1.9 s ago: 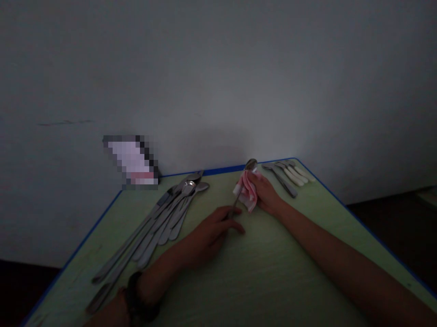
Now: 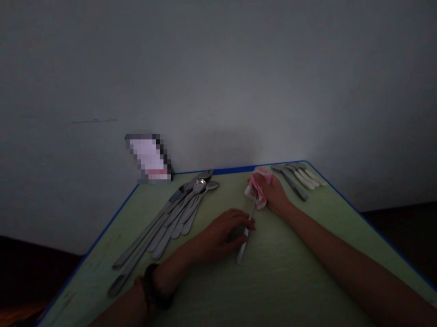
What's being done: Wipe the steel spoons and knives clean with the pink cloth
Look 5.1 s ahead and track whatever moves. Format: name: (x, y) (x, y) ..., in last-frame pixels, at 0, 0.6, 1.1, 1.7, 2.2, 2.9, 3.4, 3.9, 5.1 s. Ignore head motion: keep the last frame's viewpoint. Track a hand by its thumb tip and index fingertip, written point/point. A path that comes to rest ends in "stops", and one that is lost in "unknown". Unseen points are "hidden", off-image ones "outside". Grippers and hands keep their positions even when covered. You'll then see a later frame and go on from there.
pink and white cloth: (258, 186) (262, 183) (259, 187) (262, 184) (265, 182) (269, 180) (255, 191) (248, 201) (266, 207)
round steel spoon: (251, 219) (252, 207) (247, 207) (247, 206) (245, 206) (240, 206) (243, 207) (263, 219) (234, 200)
left hand: (248, 238)/(257, 232) (243, 232)/(246, 218) (242, 228)/(248, 231) (240, 224)/(247, 228) (240, 221)/(245, 227) (236, 218)/(241, 224) (240, 223)/(246, 226) (225, 199)/(226, 213) (230, 199)/(229, 197)
right hand: (257, 175)/(251, 181) (265, 169)/(258, 175) (263, 170)/(254, 183) (272, 167)/(258, 176) (271, 168)/(261, 178) (273, 166)/(266, 178) (261, 173)/(250, 186) (238, 195)/(243, 205) (251, 207)/(253, 214)

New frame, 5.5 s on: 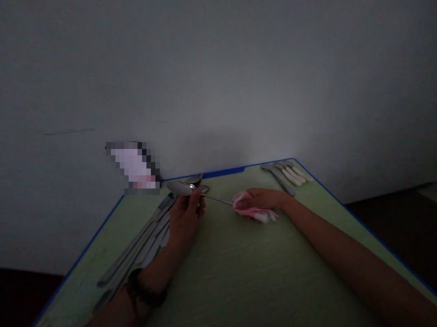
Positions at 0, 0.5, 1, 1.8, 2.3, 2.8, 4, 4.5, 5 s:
pink and white cloth: (253, 208) (253, 211) (257, 206) (254, 211) (250, 214) (251, 211) (250, 210) (247, 195) (242, 188)
round steel spoon: (211, 198) (212, 199) (219, 197) (230, 207) (237, 212) (217, 200) (205, 194) (199, 202) (222, 221)
left hand: (201, 191)/(204, 196) (203, 192)/(204, 198) (194, 192)/(192, 179) (220, 203)/(216, 197) (226, 209)/(223, 201) (196, 188)/(195, 184) (203, 192)/(208, 195) (201, 194)/(205, 206) (227, 212)/(229, 224)
right hand: (237, 208)/(242, 215) (239, 213)/(243, 218) (243, 208)/(243, 209) (238, 212)/(245, 218) (235, 216)/(243, 217) (235, 210)/(241, 215) (235, 209)/(242, 213) (244, 177)/(240, 188) (249, 171)/(237, 178)

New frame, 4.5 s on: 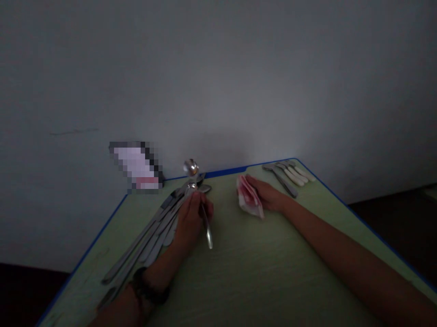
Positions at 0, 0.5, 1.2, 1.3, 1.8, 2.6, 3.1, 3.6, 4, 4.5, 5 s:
pink and white cloth: (249, 195) (243, 188) (247, 186) (238, 194) (245, 184) (242, 193) (245, 198) stops
round steel spoon: (201, 202) (224, 221) (232, 214) (233, 208) (232, 212) (227, 199) (254, 179) (281, 174) (281, 175) (283, 177) (284, 179)
left hand: (203, 193)/(207, 205) (229, 212)/(231, 224) (233, 219)/(238, 220) (232, 217)/(234, 219) (231, 217)/(234, 226) (226, 208)/(229, 214) (229, 212)/(231, 217) (230, 224)/(236, 211) (231, 224)/(237, 213) stops
right hand: (245, 177)/(242, 188) (251, 171)/(239, 178) (250, 173)/(243, 181) (241, 181)/(235, 190) (256, 168)/(246, 179) (239, 182)/(235, 182) (253, 164)/(253, 172) (278, 167)/(280, 172) (278, 167)/(280, 168) (278, 169)/(282, 169) (276, 171)/(281, 170)

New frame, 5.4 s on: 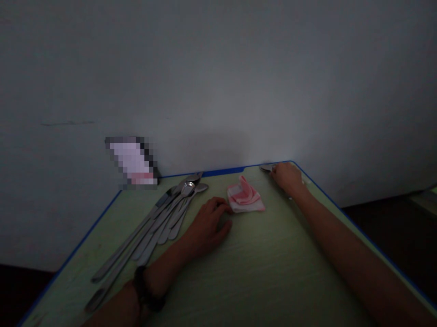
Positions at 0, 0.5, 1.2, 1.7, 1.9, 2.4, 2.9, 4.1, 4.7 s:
round steel spoon: (170, 212) (170, 212) (170, 212) (170, 212) (170, 212) (170, 212) (170, 212) (176, 207) (185, 205)
left hand: (228, 224)/(234, 215) (228, 224)/(234, 214) (228, 224)/(234, 215) (228, 224)/(234, 215) (228, 223)/(234, 215) (227, 223)/(234, 215) (214, 212)/(217, 202) (196, 201)/(193, 185) (194, 195)/(192, 193)
right hand: (272, 173)/(276, 174) (273, 174)/(276, 174) (276, 177)/(276, 175) (275, 174)/(277, 173) (278, 173)/(278, 173) (271, 167)/(272, 170) (233, 188)/(234, 187) stops

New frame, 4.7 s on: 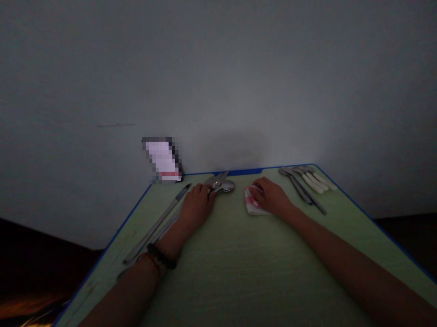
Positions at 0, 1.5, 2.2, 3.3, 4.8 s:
pink and white cloth: (256, 201) (256, 201) (256, 201) (256, 191) (248, 202)
round steel spoon: (206, 202) (202, 203) (206, 197) (230, 203) (223, 197)
left hand: (214, 193)/(212, 190) (207, 191)/(210, 188) (210, 188)/(211, 186) (236, 200)/(237, 200) (228, 196)/(226, 198)
right hand: (252, 190)/(253, 189) (252, 190)/(252, 188) (252, 190)/(253, 188) (263, 178)/(263, 175) (251, 205)/(248, 197)

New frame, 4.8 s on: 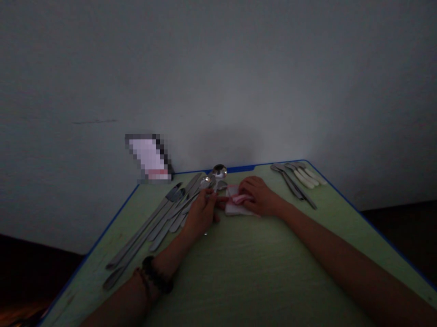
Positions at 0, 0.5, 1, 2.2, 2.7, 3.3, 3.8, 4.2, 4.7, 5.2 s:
pink and white cloth: (240, 200) (239, 201) (242, 204) (250, 186) (249, 185) (248, 187) (254, 181) (250, 189) (251, 186) (256, 184)
round steel spoon: (213, 195) (212, 195) (218, 194) (229, 205) (230, 205) (233, 201) (235, 205) (234, 205) (234, 206) (238, 204)
left hand: (219, 194)/(217, 196) (219, 193)/(217, 193) (222, 196)/(222, 196) (232, 206)/(233, 211) (233, 206)/(235, 208) (231, 207)/(231, 218) (233, 210)/(233, 224) (232, 209)/(232, 223) (236, 211)/(233, 223) (235, 214)/(230, 225)
right hand: (243, 202)/(240, 195) (241, 205)/(230, 201) (248, 192)/(239, 183) (249, 186)/(246, 180) (245, 184)/(246, 187) (246, 179)/(242, 181) (252, 175)/(250, 175) (254, 176)/(245, 189) (251, 176)/(245, 180) (259, 172)/(251, 180)

